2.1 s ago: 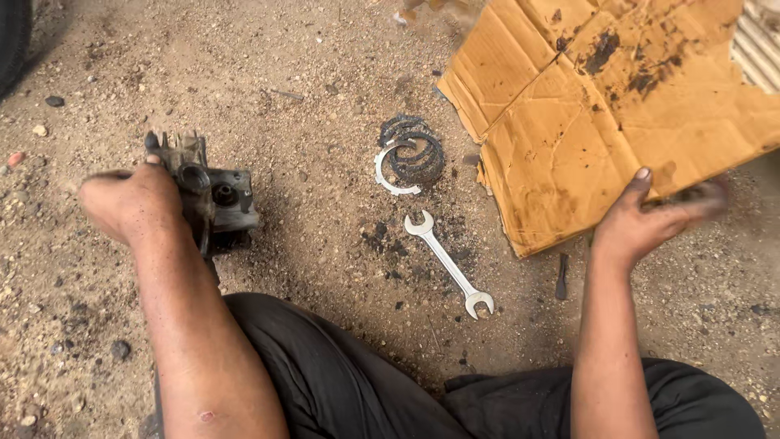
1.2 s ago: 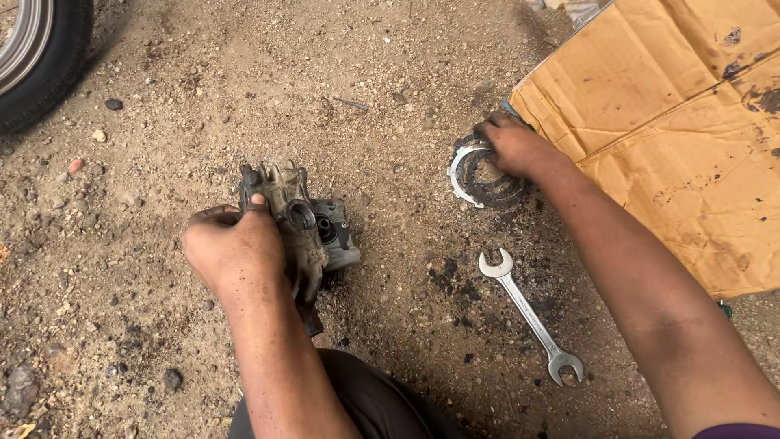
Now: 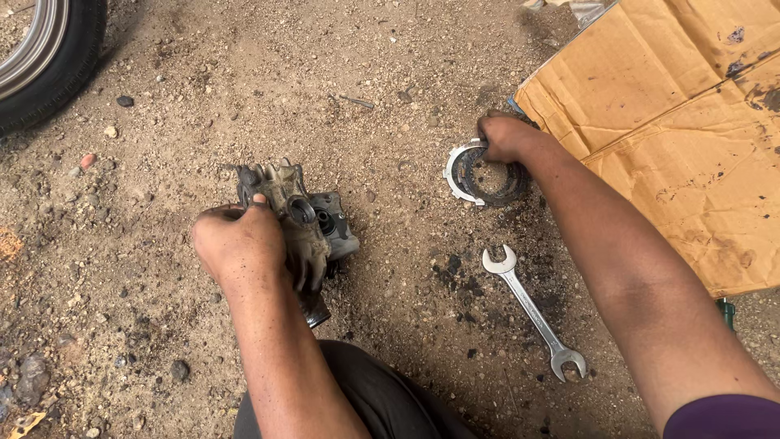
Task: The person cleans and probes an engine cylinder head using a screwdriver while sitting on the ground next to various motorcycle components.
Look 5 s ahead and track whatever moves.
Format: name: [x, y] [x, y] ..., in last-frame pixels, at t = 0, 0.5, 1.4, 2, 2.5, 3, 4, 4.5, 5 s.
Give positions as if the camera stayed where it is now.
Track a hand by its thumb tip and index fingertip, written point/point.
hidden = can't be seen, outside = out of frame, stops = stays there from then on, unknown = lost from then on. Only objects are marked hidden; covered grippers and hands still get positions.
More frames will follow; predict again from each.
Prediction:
engine cylinder head: [296, 232] [290, 231] [310, 230] [330, 233] [309, 238] [237, 260] [481, 249] [464, 245] [455, 240]
brown cardboard sheet: [695, 128] [695, 128] [695, 128] [695, 128] [726, 134] [453, 269] [473, 281] [486, 283] [486, 283]
bunch of clutch plate rings: [485, 171] [619, 196] outside stops
silver open-ended wrench: [533, 312] [533, 312] [532, 318] [637, 340] outside stops
left hand: [260, 202]/[248, 217] [260, 202]/[246, 217] [273, 195]/[259, 202] [293, 195]/[288, 206] [266, 195]/[258, 213] [183, 225]/[159, 242] [491, 207]/[460, 213] [461, 194]/[418, 186] [466, 204]/[406, 189]
right hand: [487, 162]/[484, 137] [633, 193]/[638, 187] [541, 336]/[555, 314] [632, 359]/[645, 338] [763, 265]/[767, 251] [579, 311]/[580, 306] [589, 316]/[608, 325] [699, 288]/[722, 272] [696, 287]/[709, 274]

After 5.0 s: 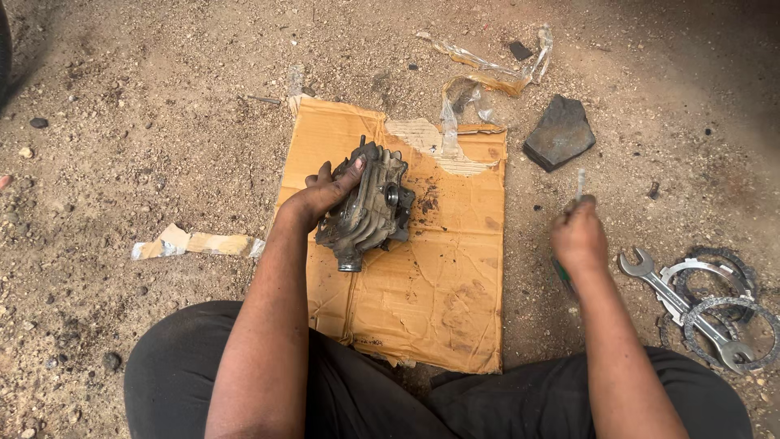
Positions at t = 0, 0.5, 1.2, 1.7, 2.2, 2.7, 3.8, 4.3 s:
engine cylinder head: [367, 205] [415, 215] [411, 189] [411, 188] [403, 187] [415, 189] stops
green-handled screwdriver: [573, 226] [482, 258] [485, 226] [496, 200] [497, 199] [485, 219] [458, 208] [453, 188]
left hand: [365, 169]/[324, 166] [389, 168]/[367, 177] [395, 161]/[373, 148] [395, 164]/[364, 140] [388, 151]/[373, 143] [405, 160]/[379, 146] [398, 145]/[372, 145] [402, 150]/[377, 147]
right hand: [561, 222]/[573, 211] [452, 230]/[456, 236] [461, 216]/[462, 201] [497, 210]/[490, 189] [493, 203]/[474, 183] [469, 196]/[456, 190] [459, 227]/[455, 202] [457, 205]/[458, 179]

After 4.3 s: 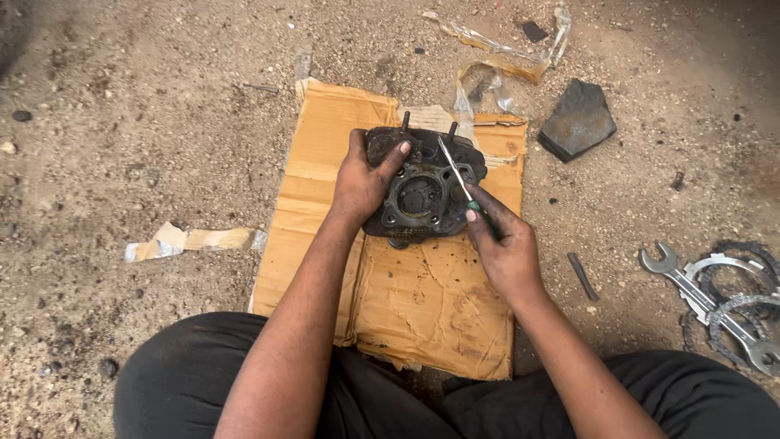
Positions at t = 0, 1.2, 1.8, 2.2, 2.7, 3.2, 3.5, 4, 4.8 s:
green-handled screwdriver: [470, 201] [483, 208] [505, 195] [468, 188] [506, 195] [520, 218] [503, 212] [493, 206] [510, 222]
left hand: [406, 148]/[379, 144] [408, 143]/[377, 132] [408, 139]/[373, 121] [405, 134]/[374, 121] [398, 144]/[373, 136] [388, 139]/[371, 134] [394, 145]/[376, 140] [404, 150]/[382, 138] [381, 137]/[367, 134]
right hand: [468, 209]/[469, 180] [489, 220]/[476, 198] [511, 202]/[496, 185] [484, 197]/[467, 182] [510, 208]/[505, 190] [526, 229]/[523, 215] [511, 217]/[494, 218] [500, 208]/[484, 208] [513, 238]/[514, 212]

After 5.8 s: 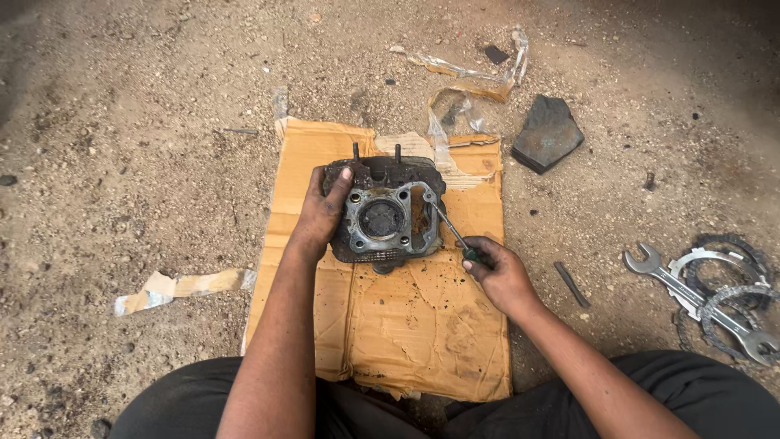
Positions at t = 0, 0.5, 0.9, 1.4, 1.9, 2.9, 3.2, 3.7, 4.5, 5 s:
green-handled screwdriver: [464, 246] [468, 247] [463, 243] [465, 244] [470, 244] [533, 202] [466, 232] [461, 231] [500, 153] [483, 172]
left hand: [350, 170]/[346, 168] [351, 171]/[347, 172] [350, 173]/[332, 156] [390, 162]/[386, 154] [390, 151]/[386, 155] [393, 149]/[389, 150] [396, 150]/[390, 151] [396, 151]/[390, 153] stops
right hand: [464, 264]/[462, 245] [467, 263]/[465, 241] [460, 260]/[458, 233] [461, 255]/[458, 227] [465, 253]/[463, 229] [523, 212]/[529, 181] [459, 247]/[465, 227] [458, 244]/[463, 229] [537, 105]/[518, 144] [534, 129]/[505, 161]

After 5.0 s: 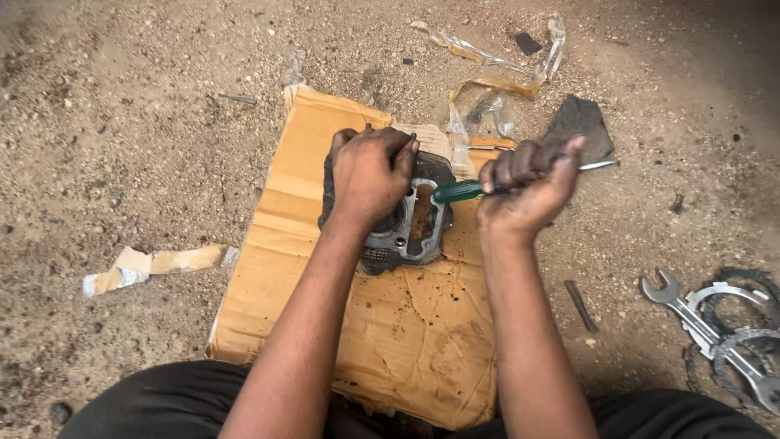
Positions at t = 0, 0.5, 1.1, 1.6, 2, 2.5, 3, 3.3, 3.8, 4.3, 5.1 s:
green-handled screwdriver: [518, 180] [638, 179] [515, 192] [589, 190] [571, 171] [526, 199] [581, 198] [520, 193] [566, 183] [644, 229] [660, 204]
right hand: [592, 136]/[547, 171] [690, 165]/[631, 190] [556, 143]/[521, 181] [613, 166]/[575, 199] [602, 136]/[566, 175] [515, 159]/[511, 197] [597, 175]/[562, 205] [607, 160]/[560, 180] [620, 161]/[571, 182] [693, 214]/[621, 230] [748, 176]/[675, 193]

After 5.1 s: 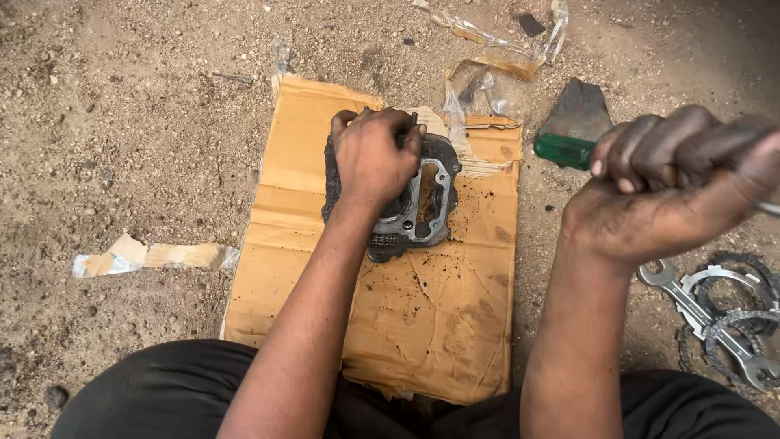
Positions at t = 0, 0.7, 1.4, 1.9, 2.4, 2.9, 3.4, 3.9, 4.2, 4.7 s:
engine cylinder head: [392, 193] [392, 188] [395, 168] [389, 166] [386, 169] [385, 169] [393, 170] stops
green-handled screwdriver: [658, 177] [524, 188] [489, 205] [468, 209] [459, 208] [458, 206] [464, 203] [491, 220] [500, 210] [525, 196]
left hand: [418, 132]/[409, 131] [418, 129]/[409, 130] [425, 92]/[415, 96] [424, 100]/[412, 100] [422, 101]/[410, 102] [423, 102]/[410, 103] [432, 106]/[420, 110] [448, 129]/[432, 131] [441, 117]/[425, 121] [439, 111]/[424, 119]
right hand: [743, 146]/[671, 166] [517, 156]/[519, 164] [485, 212]/[477, 206] [473, 198]/[455, 220] [463, 197]/[450, 220] [463, 197]/[448, 220] [483, 180]/[466, 195] [494, 209]/[486, 234] [490, 215]/[492, 210] [555, 169]/[567, 159]

